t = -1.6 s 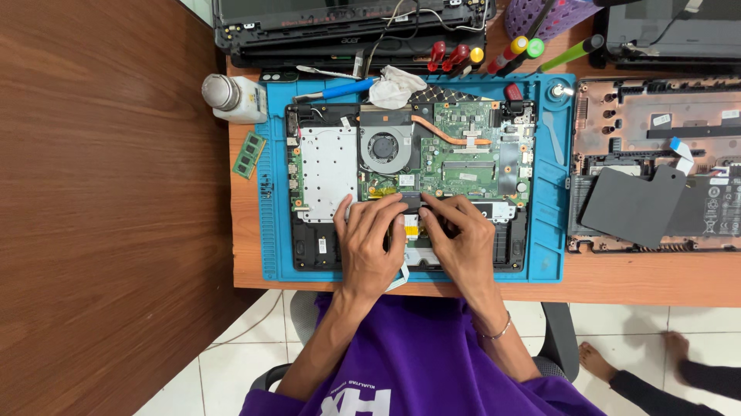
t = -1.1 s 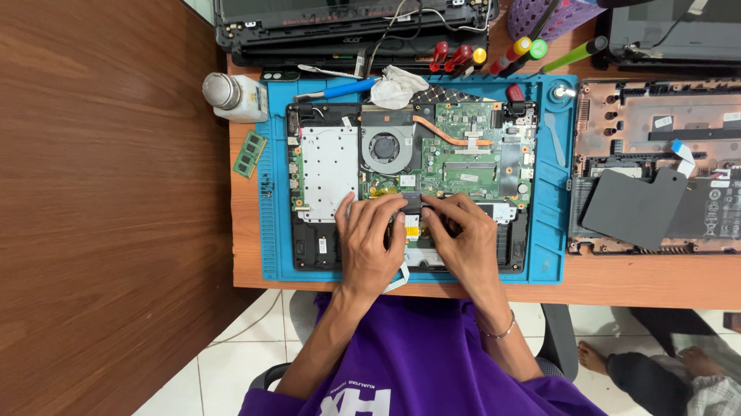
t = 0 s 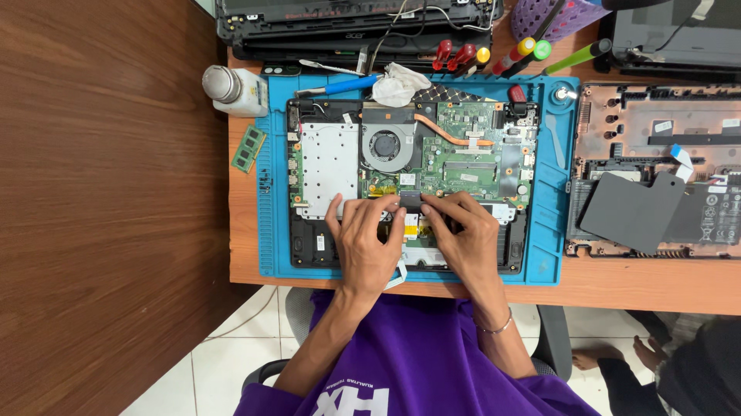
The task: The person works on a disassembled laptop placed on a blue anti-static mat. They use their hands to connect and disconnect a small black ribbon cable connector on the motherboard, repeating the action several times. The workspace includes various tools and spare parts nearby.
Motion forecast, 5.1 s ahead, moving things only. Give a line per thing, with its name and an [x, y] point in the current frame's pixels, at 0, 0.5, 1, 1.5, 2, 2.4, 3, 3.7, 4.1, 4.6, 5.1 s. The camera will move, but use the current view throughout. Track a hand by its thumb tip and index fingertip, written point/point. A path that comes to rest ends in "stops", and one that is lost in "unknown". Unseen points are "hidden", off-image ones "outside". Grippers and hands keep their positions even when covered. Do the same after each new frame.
right hand: [426, 208]/[426, 191] [423, 209]/[427, 192] [427, 210]/[426, 193] [427, 213]/[430, 203] [423, 217]/[426, 198] [421, 216]/[424, 198] stops

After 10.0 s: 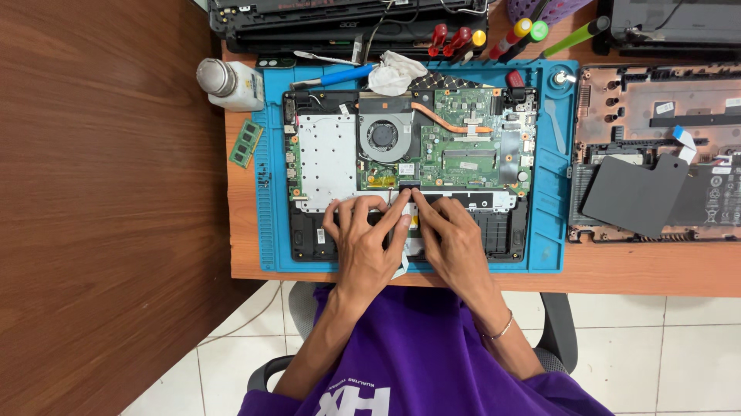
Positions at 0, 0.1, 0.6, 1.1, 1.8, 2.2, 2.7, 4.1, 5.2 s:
left hand: [407, 219]/[408, 192] [407, 219]/[407, 191] [397, 217]/[397, 195] [402, 219]/[399, 194] [403, 220]/[398, 193] [398, 217]/[397, 192] [400, 216]/[397, 189] [402, 217]/[398, 187] [395, 188]/[391, 179]

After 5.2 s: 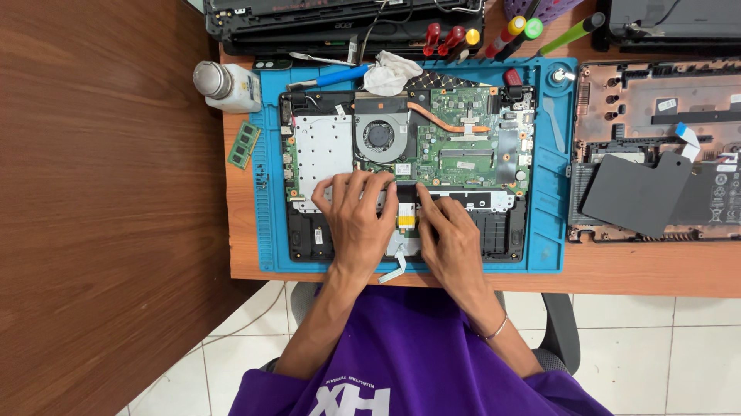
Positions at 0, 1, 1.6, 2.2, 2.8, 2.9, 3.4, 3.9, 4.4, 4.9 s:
right hand: [423, 217]/[421, 185] [425, 212]/[422, 184] [421, 216]/[419, 181] [423, 209]/[421, 181] [421, 186]/[419, 176] stops

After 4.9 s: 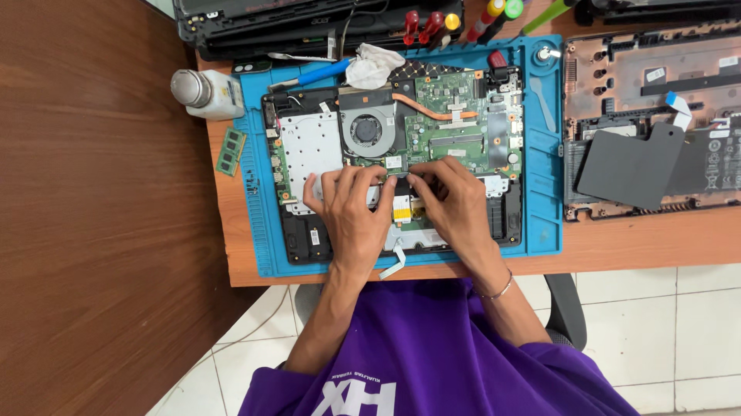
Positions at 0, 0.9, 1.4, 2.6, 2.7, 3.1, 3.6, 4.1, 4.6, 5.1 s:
left hand: [393, 180]/[383, 176] [388, 231]/[385, 214] [389, 230]/[389, 218] [388, 239]/[390, 226] [393, 243]/[391, 227] [395, 240]/[400, 233] [395, 238]/[397, 233] [391, 242]/[397, 233] [390, 244]/[395, 223] [430, 242]/[433, 212]
right hand: [411, 179]/[416, 170] [428, 229]/[423, 212] [454, 230]/[457, 205] [459, 229]/[461, 224] [462, 227]/[466, 222] [463, 230]/[467, 224] [454, 237]/[452, 222] [454, 227]/[462, 221] [463, 232]/[465, 221] [477, 220]/[483, 212]

